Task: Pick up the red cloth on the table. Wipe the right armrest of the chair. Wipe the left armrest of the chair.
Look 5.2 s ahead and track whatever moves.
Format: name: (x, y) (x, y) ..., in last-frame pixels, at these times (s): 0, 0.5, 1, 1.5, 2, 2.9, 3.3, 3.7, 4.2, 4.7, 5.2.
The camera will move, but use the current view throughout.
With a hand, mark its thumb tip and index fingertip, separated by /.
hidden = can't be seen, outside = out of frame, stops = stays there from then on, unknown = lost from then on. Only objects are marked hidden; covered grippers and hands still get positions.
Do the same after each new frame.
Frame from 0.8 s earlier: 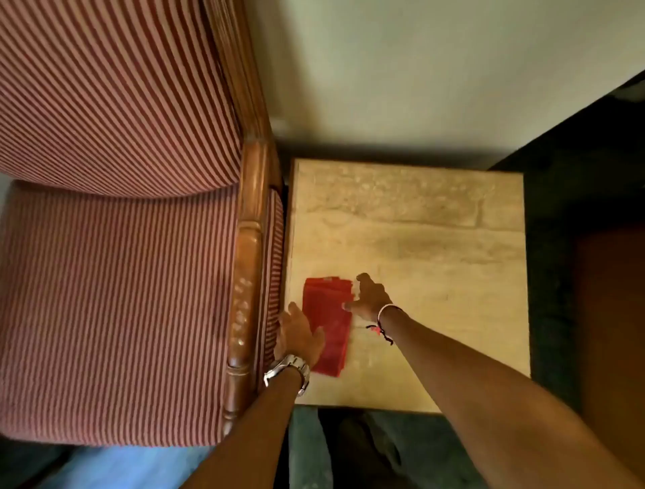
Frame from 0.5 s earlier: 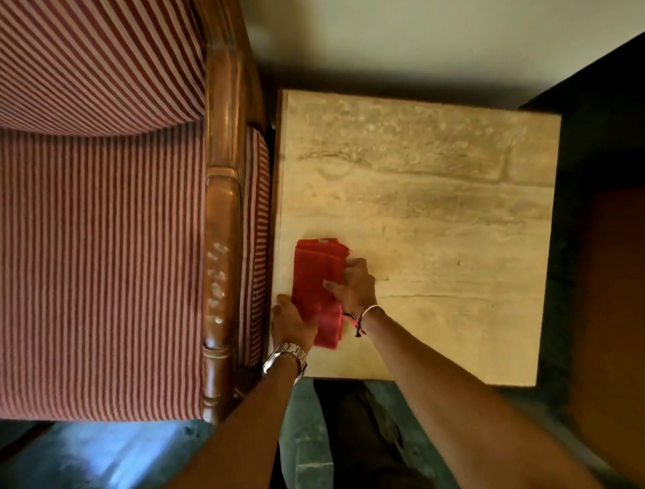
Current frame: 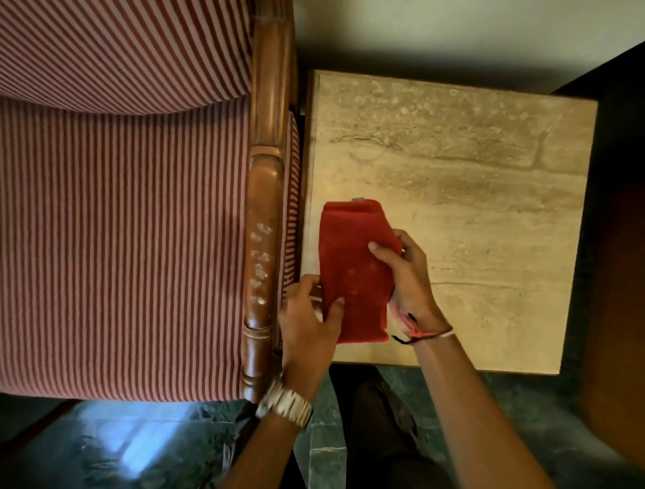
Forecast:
folded red cloth: (356, 270) (232, 281) (241, 212) (241, 213) (244, 176) (245, 210) (231, 277) (223, 281) outside outside outside
left hand: (339, 296)/(325, 278) (210, 297)/(198, 277) (217, 247)/(204, 214) (216, 247)/(203, 213) (216, 247)/(202, 213) (215, 246)/(201, 213) (217, 245)/(204, 213) (223, 284)/(227, 277) outside outside outside
right hand: (365, 245)/(372, 239) (266, 256)/(284, 220) (238, 199)/(252, 157) (240, 205)/(250, 157) (240, 171)/(257, 121) (235, 205)/(256, 157) (219, 272)/(257, 229) (251, 240)/(283, 216) outside (19, 232)/(32, 198) (60, 246)/(63, 210)

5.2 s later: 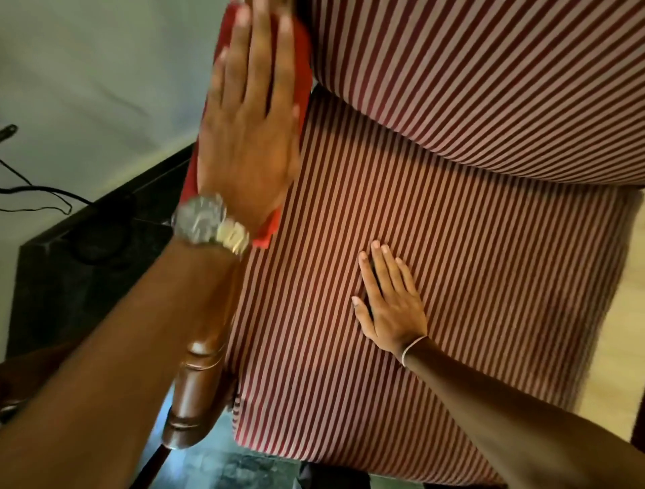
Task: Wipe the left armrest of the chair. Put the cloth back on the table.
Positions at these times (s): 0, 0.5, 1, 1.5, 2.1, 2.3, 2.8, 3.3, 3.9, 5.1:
folded red cloth: (252, 126) (249, 157) (239, 192) (237, 213) (253, 143) (244, 209) (245, 199) (232, 247) (595, 393) outside
left hand: (292, 95)/(268, 24) (290, 134)/(271, 62) (282, 173)/(269, 103) (280, 201)/(272, 131) (293, 129)/(277, 52) (281, 203)/(265, 137) (279, 193)/(266, 126) (221, 297)/(179, 252) (583, 465)/(552, 424) (635, 419)/outside
right hand: (356, 294)/(366, 254) (357, 295)/(367, 254) (356, 295)/(367, 256) (356, 295)/(368, 256) (357, 295)/(368, 255) (357, 294)/(369, 255) (354, 297)/(369, 255) (262, 211)/(288, 174) (617, 323)/(623, 300) outside

